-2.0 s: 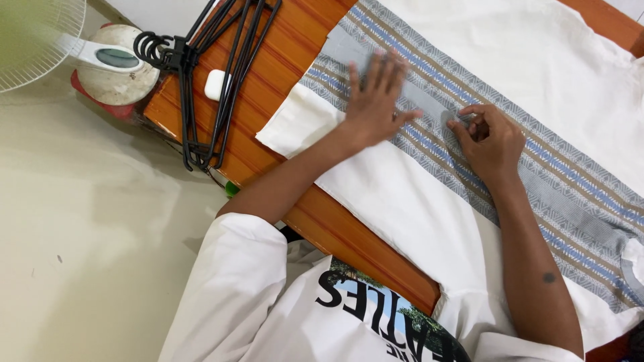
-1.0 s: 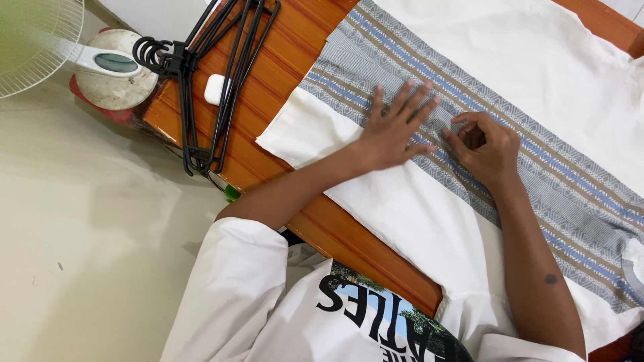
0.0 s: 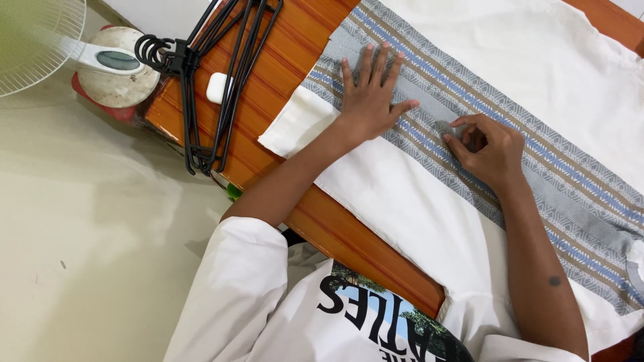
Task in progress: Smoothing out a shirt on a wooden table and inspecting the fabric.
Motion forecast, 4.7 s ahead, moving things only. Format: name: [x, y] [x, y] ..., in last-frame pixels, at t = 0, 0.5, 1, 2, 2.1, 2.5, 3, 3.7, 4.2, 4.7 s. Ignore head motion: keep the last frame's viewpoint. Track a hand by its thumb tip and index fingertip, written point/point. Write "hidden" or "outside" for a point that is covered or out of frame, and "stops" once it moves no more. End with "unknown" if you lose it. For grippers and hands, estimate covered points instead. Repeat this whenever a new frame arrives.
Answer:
left hand: [415, 103]/[400, 54] [434, 140]/[437, 90] [433, 140]/[436, 93] [410, 102]/[408, 58] [411, 102]/[408, 59] [430, 130]/[432, 81] [413, 105]/[410, 60] [427, 120]/[429, 73] [410, 101]/[405, 56] [435, 146]/[441, 101]
right hand: [447, 135]/[457, 125] [530, 125]/[506, 133] [543, 125]/[518, 135] [439, 141]/[444, 137] [437, 142]/[443, 139] [458, 127]/[456, 130] [466, 122]/[462, 128] [451, 130]/[453, 131] [444, 133]/[449, 133] [497, 108]/[496, 113]

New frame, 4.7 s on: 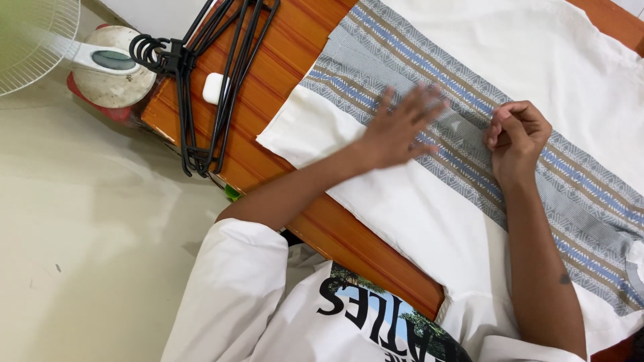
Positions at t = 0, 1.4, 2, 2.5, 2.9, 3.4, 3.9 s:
left hand: [438, 147]/[444, 101] [438, 145]/[444, 99] [445, 186]/[458, 137] [438, 146]/[438, 91] [415, 101]/[415, 60] [413, 90]/[413, 50] [413, 91]/[413, 50]
right hand: [501, 109]/[500, 113] [486, 118]/[482, 123] [489, 116]/[485, 121] [493, 115]/[489, 120] [494, 115]/[491, 119] [484, 111]/[482, 116] [477, 113]/[476, 117]

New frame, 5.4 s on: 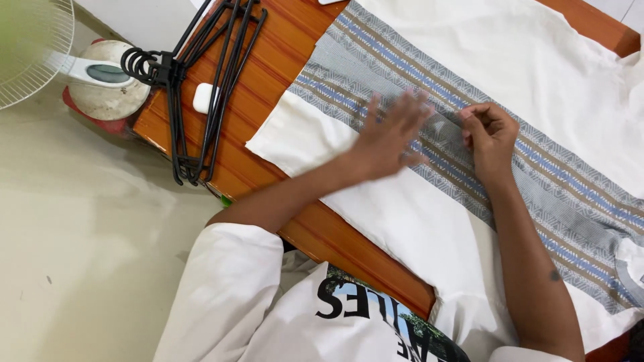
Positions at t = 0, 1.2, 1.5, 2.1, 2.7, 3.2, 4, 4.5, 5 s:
left hand: [426, 151]/[425, 100] [400, 108]/[385, 60] [430, 167]/[443, 123] [433, 185]/[447, 139] [425, 150]/[424, 96] [382, 83]/[363, 40] [407, 103]/[387, 54] [394, 87]/[384, 47] [426, 170]/[443, 154]
right hand: [463, 112]/[462, 116] [473, 109]/[470, 115] [471, 109]/[467, 115] [470, 112]/[467, 116] [464, 116]/[463, 119] [464, 116]/[462, 118] [472, 117]/[469, 118] stops

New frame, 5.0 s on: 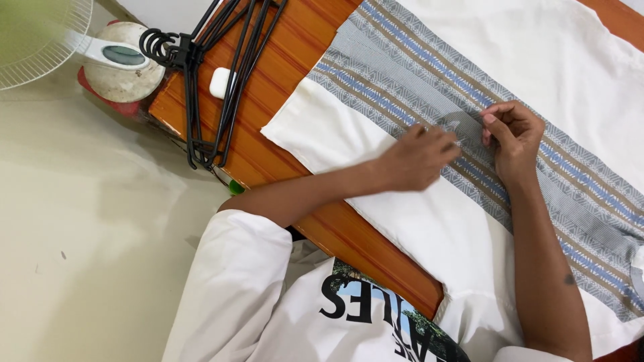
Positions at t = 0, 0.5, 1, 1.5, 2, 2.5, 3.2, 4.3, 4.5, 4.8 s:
left hand: [434, 169]/[453, 152] [391, 83]/[391, 84] [427, 135]/[437, 115] [418, 104]/[419, 72] [409, 87]/[399, 46] [411, 99]/[406, 57] [409, 87]/[394, 43] [440, 151]/[451, 109] [402, 76]/[387, 32] [446, 171]/[458, 122]

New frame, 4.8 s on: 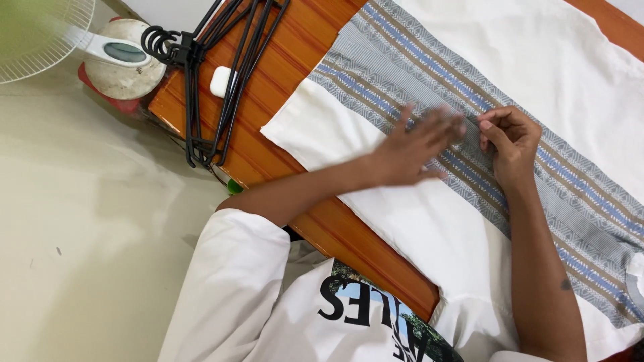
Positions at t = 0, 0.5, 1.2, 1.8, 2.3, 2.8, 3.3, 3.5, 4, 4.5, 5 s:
left hand: [446, 176]/[458, 126] [422, 102]/[410, 52] [431, 123]/[426, 74] [418, 106]/[403, 56] [414, 96]/[412, 57] [449, 177]/[460, 129] [389, 123]/[433, 79] [393, 128]/[435, 79] [387, 130]/[422, 73] [444, 160]/[457, 118] [436, 128]/[436, 82]

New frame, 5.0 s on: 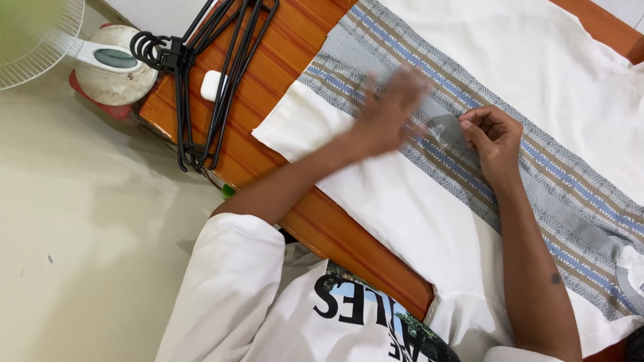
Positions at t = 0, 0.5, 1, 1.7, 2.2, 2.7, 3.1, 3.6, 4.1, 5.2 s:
left hand: [426, 127]/[426, 82] [394, 84]/[385, 44] [434, 152]/[442, 107] [437, 155]/[452, 113] [438, 164]/[450, 121] [387, 67]/[380, 31] [438, 190]/[458, 149] [419, 112]/[410, 65] [402, 89]/[402, 51] [441, 158]/[447, 109]

